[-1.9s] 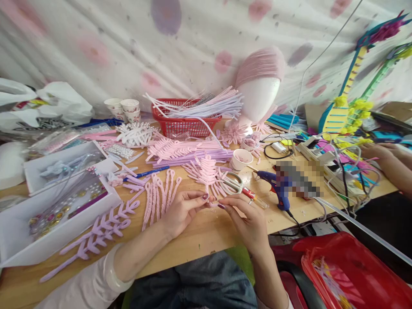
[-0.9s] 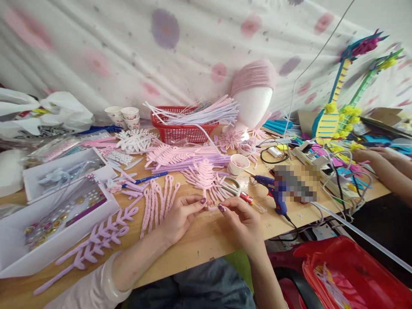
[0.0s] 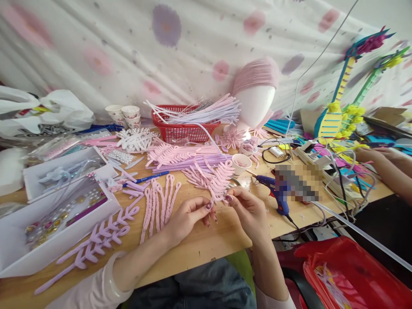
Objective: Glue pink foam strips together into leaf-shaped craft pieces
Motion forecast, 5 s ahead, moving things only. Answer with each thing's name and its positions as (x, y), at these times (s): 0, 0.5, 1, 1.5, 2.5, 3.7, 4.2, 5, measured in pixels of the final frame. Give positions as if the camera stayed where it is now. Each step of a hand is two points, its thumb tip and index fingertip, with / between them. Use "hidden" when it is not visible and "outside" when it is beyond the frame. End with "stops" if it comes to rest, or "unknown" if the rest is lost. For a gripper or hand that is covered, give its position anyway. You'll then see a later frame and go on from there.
pink leaf-shaped craft piece: (218, 180) (211, 174) (206, 170) (217, 178) (219, 180) stops
left hand: (215, 205)/(216, 214) (209, 200)/(210, 200) (207, 198)/(209, 198) (215, 205)/(215, 212) (215, 205)/(215, 213) (216, 206)/(216, 213) (215, 207)/(217, 214) (216, 208)/(216, 217)

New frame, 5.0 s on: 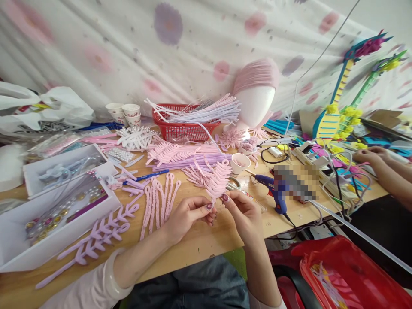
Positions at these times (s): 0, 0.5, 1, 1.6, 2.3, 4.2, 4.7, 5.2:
pink leaf-shaped craft piece: (218, 179) (219, 178) (217, 178) (215, 177) (206, 170) (164, 153) stops
left hand: (215, 206)/(216, 214) (215, 205)/(215, 213) (215, 205)/(215, 210) (214, 202)/(213, 208) (212, 196)/(209, 199) (169, 159)/(166, 171) (171, 157)/(168, 171) (158, 198)/(157, 201)
right hand: (223, 197)/(221, 199) (224, 197)/(222, 200) (224, 196)/(223, 199) (231, 194)/(226, 200) (232, 195)/(229, 197) unknown

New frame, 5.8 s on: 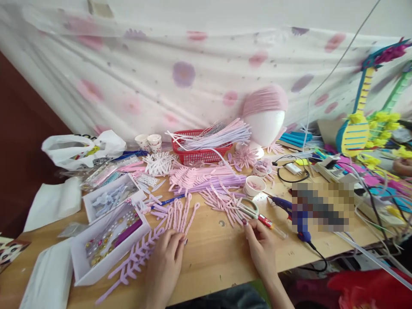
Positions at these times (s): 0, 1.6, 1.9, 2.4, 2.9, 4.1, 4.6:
paper cup of pink pieces: (255, 186) (237, 229) (229, 237) (210, 233) hidden (205, 218) (205, 218)
left hand: (182, 239)/(186, 237) (218, 240)/(212, 216) (224, 243)/(221, 220) (218, 239)/(207, 220) unknown
right hand: (245, 222)/(249, 236) (231, 222)/(226, 211) (220, 248)/(225, 212) (248, 226)/(242, 220) (241, 209)/(238, 212) (252, 242)/(251, 248) (260, 224)/(257, 227)

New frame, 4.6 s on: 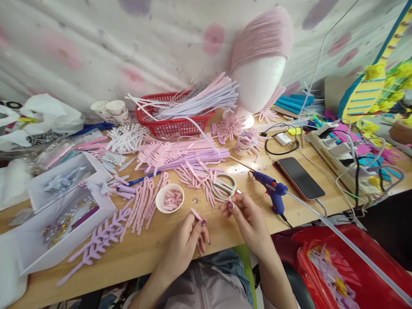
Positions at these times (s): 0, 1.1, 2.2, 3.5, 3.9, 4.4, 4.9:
short pink strip: (196, 215) (203, 223) (204, 226) (202, 226) (201, 223) (192, 219) (165, 199)
left hand: (203, 220)/(203, 230) (208, 238)/(206, 208) (200, 227)/(205, 226) (194, 222)/(199, 229) (196, 223)/(197, 233) (183, 224)/(187, 231) (160, 206)/(165, 201)
right hand: (229, 204)/(227, 206) (201, 216)/(206, 229) (210, 222)/(206, 233) (206, 220)/(208, 241) (204, 222)/(206, 238) (210, 212)/(205, 218) (210, 210)/(200, 209)

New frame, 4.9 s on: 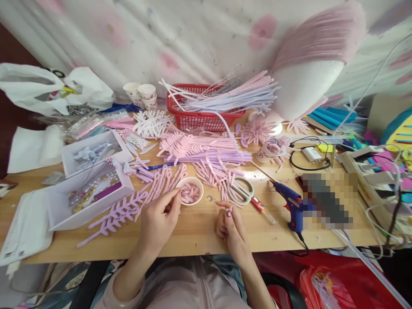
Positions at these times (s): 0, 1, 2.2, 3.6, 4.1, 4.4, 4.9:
left hand: (179, 197)/(184, 193) (214, 238)/(218, 213) (210, 229)/(212, 231) (207, 223)/(214, 223) (206, 223)/(208, 229) (206, 224)/(207, 231) (211, 224)/(208, 234)
right hand: (227, 211)/(216, 208) (219, 223)/(211, 233) (222, 233)/(215, 244) (221, 221)/(218, 241) (216, 224)/(212, 243) (216, 226)/(213, 244) (219, 227)/(217, 242)

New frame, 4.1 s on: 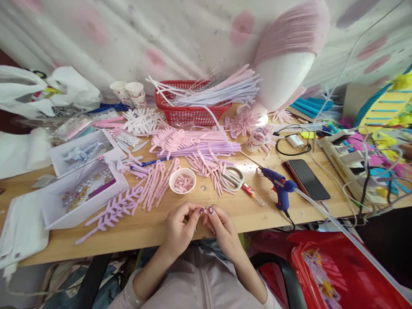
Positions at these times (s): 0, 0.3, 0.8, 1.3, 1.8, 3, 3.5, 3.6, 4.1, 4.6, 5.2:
short pink strip: (206, 210) (206, 212) (208, 213) (209, 213) (211, 212) (210, 215) (215, 217) (216, 217) (196, 194) (183, 180) hidden
left hand: (201, 209)/(203, 214) (201, 209)/(203, 216) (205, 208)/(204, 219) (208, 208)/(205, 219) (209, 208)/(205, 219) (212, 217)/(212, 219) (213, 217)/(212, 223) (214, 218)/(214, 223) (190, 202)/(197, 201) (175, 186)/(176, 184) (214, 222)/(213, 197)
right hand: (210, 208)/(207, 226) (210, 210)/(209, 227) (213, 211)/(212, 225) (211, 212)/(213, 227) (215, 211)/(216, 226) (213, 204)/(217, 222) (215, 208)/(218, 225) (217, 208)/(218, 225) (236, 194)/(233, 194) (234, 194)/(233, 198) (216, 215)/(215, 209)

